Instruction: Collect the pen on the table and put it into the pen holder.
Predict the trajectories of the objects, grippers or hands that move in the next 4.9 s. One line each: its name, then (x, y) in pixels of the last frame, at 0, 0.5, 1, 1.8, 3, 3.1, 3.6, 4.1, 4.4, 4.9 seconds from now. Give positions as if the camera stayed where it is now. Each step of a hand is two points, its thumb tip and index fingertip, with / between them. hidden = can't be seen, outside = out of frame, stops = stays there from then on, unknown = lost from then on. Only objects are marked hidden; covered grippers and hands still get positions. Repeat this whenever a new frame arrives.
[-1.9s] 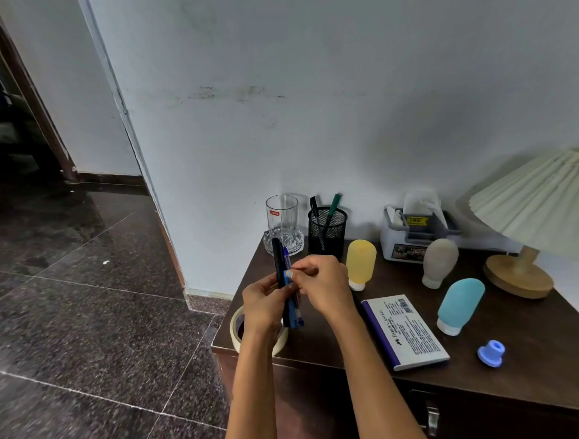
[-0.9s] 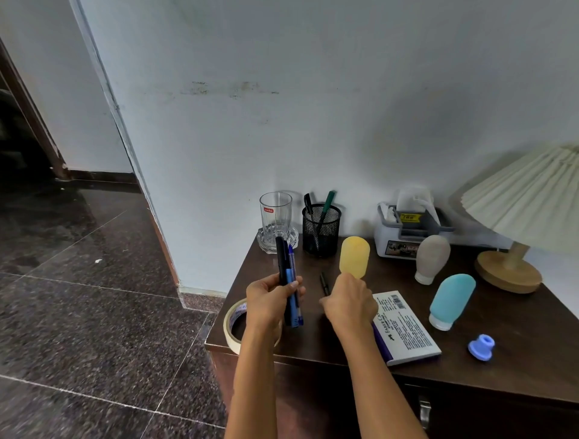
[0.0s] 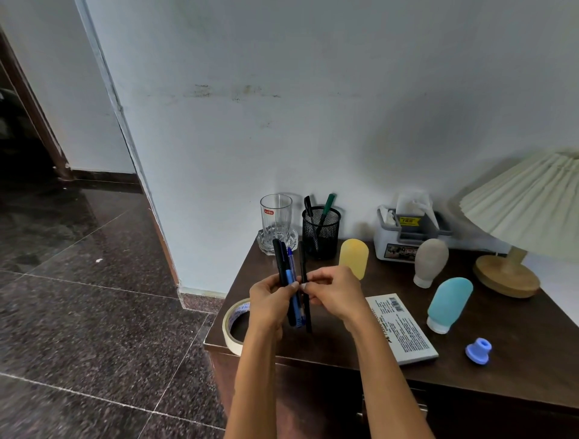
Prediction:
bunch of black and blue pens: (288, 282) (291, 281) (295, 280) (303, 278) (308, 240) (310, 227) (320, 187) (319, 198) (318, 206) (321, 212)
black pen: (305, 288) (303, 282) (307, 281) (318, 284) (324, 234) (326, 214) (336, 181) (334, 191) (332, 199) hidden
left hand: (296, 284)/(297, 277) (301, 285)/(302, 275) (304, 284)/(306, 273) (310, 276)/(320, 272) (310, 242)/(317, 229) (312, 227)/(317, 214) (327, 189)/(325, 181) (330, 199)/(325, 195) (327, 211)/(324, 203) (325, 213)/(328, 208)
right hand: (303, 284)/(301, 276) (307, 283)/(305, 271) (309, 283)/(305, 271) (312, 279)/(311, 273) (313, 243)/(316, 234) (318, 228)/(321, 219) (329, 192)/(332, 184) (327, 202)/(332, 196) (329, 207)/(332, 203) (330, 210)/(329, 207)

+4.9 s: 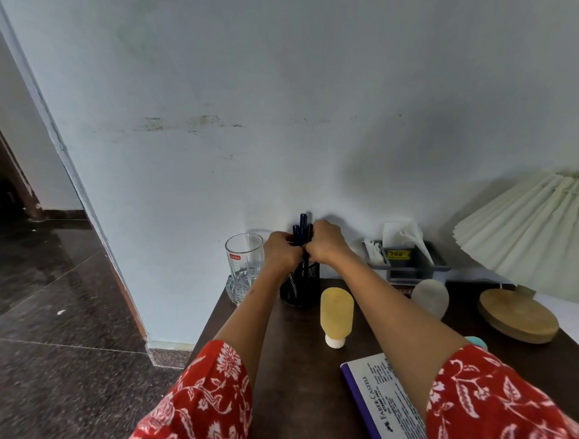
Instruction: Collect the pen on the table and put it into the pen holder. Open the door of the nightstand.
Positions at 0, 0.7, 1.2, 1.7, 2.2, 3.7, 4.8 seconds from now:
left hand: (300, 253)/(305, 246) (293, 251)/(297, 240) (295, 232)/(295, 222) (295, 241)/(309, 257) (300, 292)/(316, 304) outside outside
right hand: (307, 248)/(306, 244) (311, 248)/(314, 242) (311, 226)/(306, 228) (309, 242)/(301, 252) (319, 291)/(309, 288) outside outside

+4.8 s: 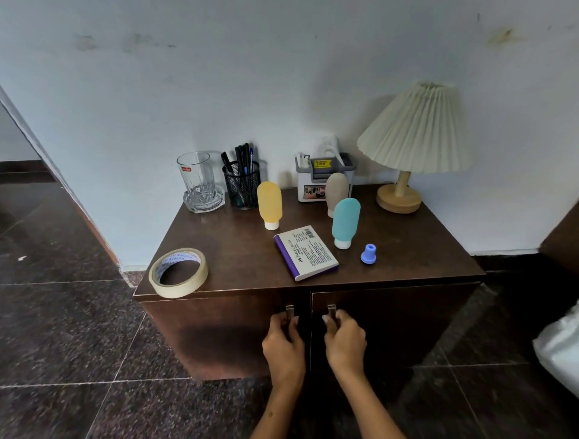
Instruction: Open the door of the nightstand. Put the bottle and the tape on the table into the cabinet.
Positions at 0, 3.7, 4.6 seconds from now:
dark wooden cabinet door: (235, 336) hidden (100, 424)
dark wooden cabinet door: (389, 326) hidden (442, 368)

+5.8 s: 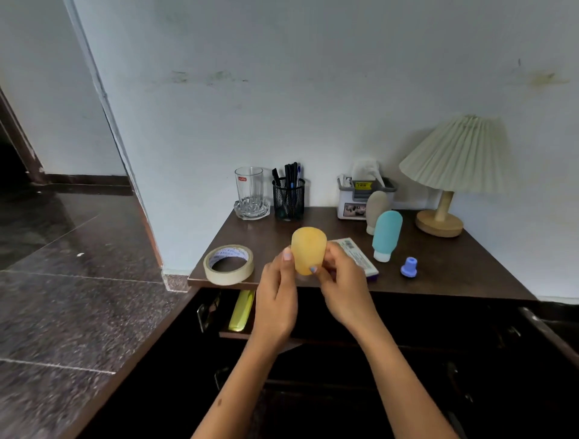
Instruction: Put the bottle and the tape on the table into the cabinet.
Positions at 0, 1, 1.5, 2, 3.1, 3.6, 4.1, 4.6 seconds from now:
yellow squeeze bottle: (308, 251) (296, 312) stops
teal squeeze bottle: (386, 234) (386, 234) (386, 234) (386, 234) (386, 234) (390, 231) (390, 213) (346, 251)
left hand: (287, 250)/(307, 247) (278, 302)/(289, 308) (278, 301)/(280, 302) (280, 298)/(281, 302) (358, 226)/(377, 241) (378, 205)/(385, 229) (375, 198)/(384, 208) (324, 242)/(339, 243)
right hand: (313, 265)/(308, 248) (301, 323)/(301, 306) (296, 322)/(297, 304) (291, 324)/(300, 302) (411, 236)/(428, 226) (389, 247)/(394, 227) (383, 234)/(387, 214) (341, 265)/(346, 246)

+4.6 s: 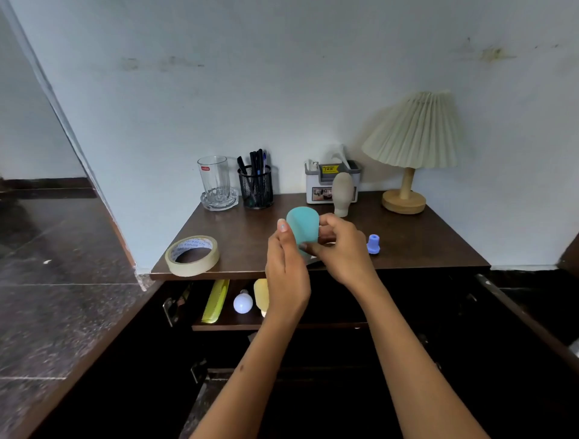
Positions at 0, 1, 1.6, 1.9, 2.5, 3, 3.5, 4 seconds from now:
teal squeeze bottle: (303, 229) (291, 304) (291, 296) stops
left hand: (278, 221)/(298, 223) (274, 303)/(284, 301) (294, 317)/(290, 304) (296, 321)/(292, 306) (298, 321)/(290, 306) (296, 319)/(291, 305) (313, 236)/(323, 234) (329, 177)/(343, 201)
right hand: (301, 244)/(306, 225) (291, 316)/(295, 296) (292, 308)/(298, 287) (292, 307)/(297, 287) (291, 313)/(299, 288) (303, 314)/(308, 305) (352, 227)/(351, 230) (359, 203)/(363, 198)

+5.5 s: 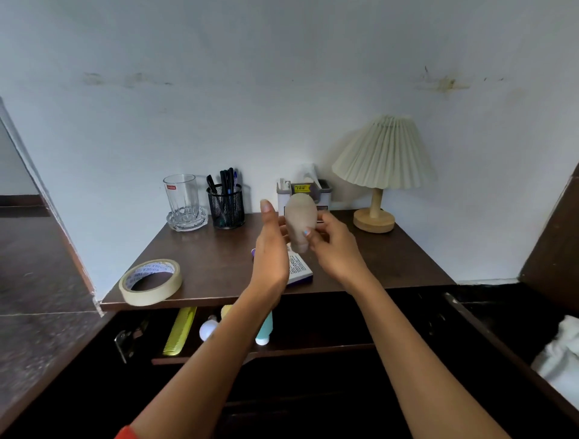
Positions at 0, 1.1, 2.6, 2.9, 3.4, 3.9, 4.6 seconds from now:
grey squeeze bottle: (300, 220) (288, 336) (288, 323) (289, 323) (287, 325) (287, 325) hidden
left hand: (261, 201)/(303, 216) (269, 326)/(285, 328) (282, 331)/(285, 324) (282, 331)/(286, 324) (277, 338)/(279, 332) (264, 340)/(273, 337) (218, 310)/(236, 313)
right hand: (305, 227)/(303, 216) (291, 344)/(288, 333) (295, 340)/(294, 323) (292, 343)/(295, 324) (307, 352)/(303, 326) (292, 336)/(289, 324) (242, 303)/(241, 291)

